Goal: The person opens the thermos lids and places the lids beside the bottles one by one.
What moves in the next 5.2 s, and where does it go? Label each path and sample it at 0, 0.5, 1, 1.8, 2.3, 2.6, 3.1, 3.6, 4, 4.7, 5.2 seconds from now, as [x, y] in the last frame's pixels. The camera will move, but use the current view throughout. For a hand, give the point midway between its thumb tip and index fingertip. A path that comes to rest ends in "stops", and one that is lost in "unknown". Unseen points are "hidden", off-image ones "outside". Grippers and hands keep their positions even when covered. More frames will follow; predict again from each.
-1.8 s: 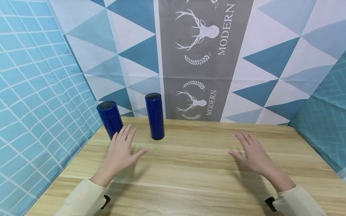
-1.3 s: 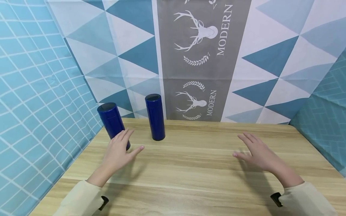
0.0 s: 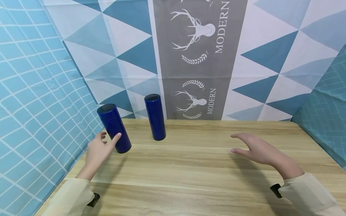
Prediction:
blue thermos with black-topped lid: [115, 128] [115, 128] [114, 129] [114, 128] [114, 128] [115, 128] [115, 129] [125, 131] [137, 133] [154, 138] [164, 140]
left hand: [108, 134] [108, 130] [108, 129] [111, 129] [111, 129] [112, 128] [113, 128] [123, 130] [135, 134] [153, 139] [164, 141]
right hand: [229, 144] [227, 138] [225, 140] [223, 144] [221, 143] [221, 142] [221, 142] [219, 139] [218, 135] [215, 132] [213, 130]

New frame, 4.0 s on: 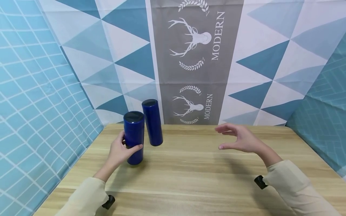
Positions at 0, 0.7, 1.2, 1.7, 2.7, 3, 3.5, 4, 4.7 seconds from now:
blue thermos with black-topped lid: [134, 138] [152, 143] [162, 144] [171, 146] [186, 149] [189, 149] stops
left hand: [132, 139] [151, 143] [161, 145] [170, 147] [185, 150] [189, 150] stops
right hand: [215, 140] [212, 137] [210, 135] [207, 133] [200, 128] [197, 128] [190, 129] [187, 132] [183, 135]

